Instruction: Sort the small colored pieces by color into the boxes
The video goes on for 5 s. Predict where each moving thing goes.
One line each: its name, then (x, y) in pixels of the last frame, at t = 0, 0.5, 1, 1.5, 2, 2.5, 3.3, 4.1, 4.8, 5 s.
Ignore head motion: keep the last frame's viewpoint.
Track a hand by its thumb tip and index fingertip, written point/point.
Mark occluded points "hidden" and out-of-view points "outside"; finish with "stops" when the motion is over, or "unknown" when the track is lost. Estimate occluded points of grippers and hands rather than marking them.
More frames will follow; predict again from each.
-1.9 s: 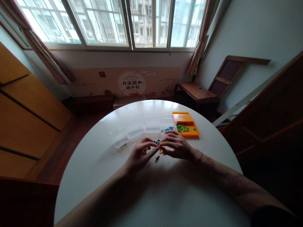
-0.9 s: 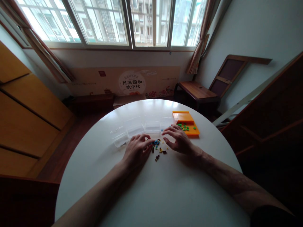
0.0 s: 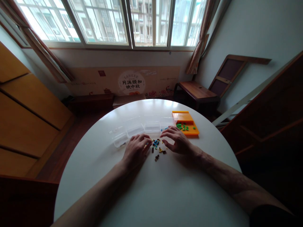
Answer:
small blue piece: hidden (153, 142) (158, 143) (159, 143) (164, 135) hidden hidden hidden hidden hidden
small blue piece: hidden hidden hidden hidden hidden hidden hidden (154, 144) (164, 132) (169, 129)
left hand: (151, 143)/(152, 144) (151, 142)/(151, 143) (156, 147)/(156, 144) (156, 147)/(159, 143) (149, 143)/(150, 142) (147, 145)/(149, 144) (148, 146)/(149, 145) (152, 144)/(153, 144) (149, 148)/(151, 145) (148, 147)/(150, 146)
right hand: (163, 141)/(160, 139) (162, 145)/(158, 143) (160, 148)/(158, 144) (160, 145)/(159, 144) (165, 135)/(165, 136) (169, 131)/(168, 130) (166, 136)/(163, 135) (160, 146)/(159, 144) (166, 134)/(166, 135) (170, 129)/(170, 128)

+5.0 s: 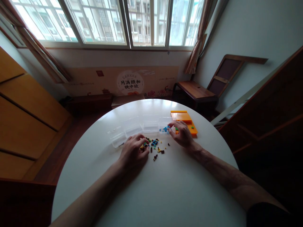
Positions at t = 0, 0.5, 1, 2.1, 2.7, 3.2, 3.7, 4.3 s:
small blue piece: hidden hidden (157, 146) (169, 128) hidden hidden hidden hidden
small blue piece: hidden hidden hidden hidden (155, 142) (156, 141) (161, 133) (166, 129)
left hand: (147, 147)/(149, 145) (149, 144)/(149, 145) (155, 146)/(155, 148) (142, 144)/(142, 144) (150, 146)/(155, 143) (151, 146)/(154, 144) (149, 146)/(150, 147) (150, 147)/(151, 147)
right hand: (169, 128)/(168, 127) (165, 135)/(163, 132) (157, 151)/(159, 148) (169, 127)/(169, 127) (159, 145)/(154, 144) (159, 145)/(156, 144) (163, 135)/(162, 135) (168, 130)/(166, 129)

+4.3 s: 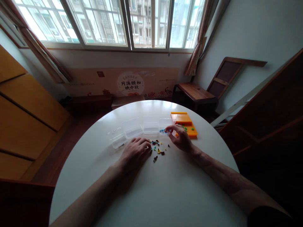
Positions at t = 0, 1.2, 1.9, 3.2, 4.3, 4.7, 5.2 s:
small blue piece: hidden (156, 149) (168, 130) hidden hidden hidden hidden
left hand: (150, 148)/(151, 149) (155, 149)/(155, 151) (142, 146)/(143, 147) (144, 148)/(146, 148) (145, 147)/(148, 147) (146, 147)/(148, 147) (148, 144)/(148, 146)
right hand: (168, 131)/(166, 131) (158, 151)/(157, 150) (169, 132)/(168, 131) (167, 135)/(165, 135) (166, 136)/(164, 136) (165, 136)/(163, 136) (164, 139)/(162, 139)

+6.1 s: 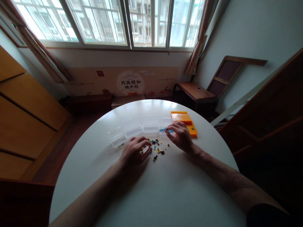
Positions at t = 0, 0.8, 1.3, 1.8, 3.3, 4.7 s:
right hand: (166, 131)/(166, 131) (159, 144)/(158, 145) (160, 144)/(159, 146) (169, 128)/(169, 128) (159, 149)/(158, 148) (166, 133)/(165, 132)

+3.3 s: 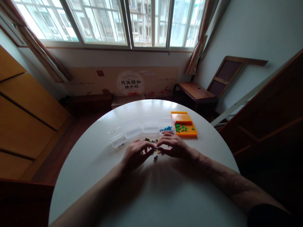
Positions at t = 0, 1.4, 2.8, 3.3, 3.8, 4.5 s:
right hand: (158, 149)/(157, 148) (166, 134)/(164, 132) (170, 128)/(170, 129) (168, 131)/(168, 131) (165, 135)/(163, 135) (163, 137)/(162, 138)

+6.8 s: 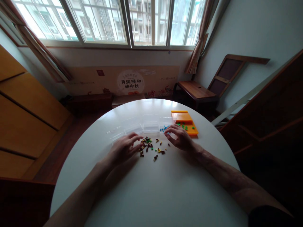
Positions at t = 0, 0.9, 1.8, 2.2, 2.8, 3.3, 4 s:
small brown piece: hidden hidden hidden hidden (143, 141) (142, 136) (152, 125)
left hand: (141, 144)/(144, 140) (145, 146)/(148, 143) (140, 139)/(140, 140) (144, 141)/(143, 140) (142, 146)/(143, 144) (137, 141)/(138, 138) (142, 147)/(146, 146)
right hand: (166, 135)/(165, 136) (162, 144)/(159, 144) (163, 144)/(160, 145) (163, 143)/(160, 144) (150, 147)/(150, 142) (144, 138)/(145, 138) (153, 137)/(151, 137)

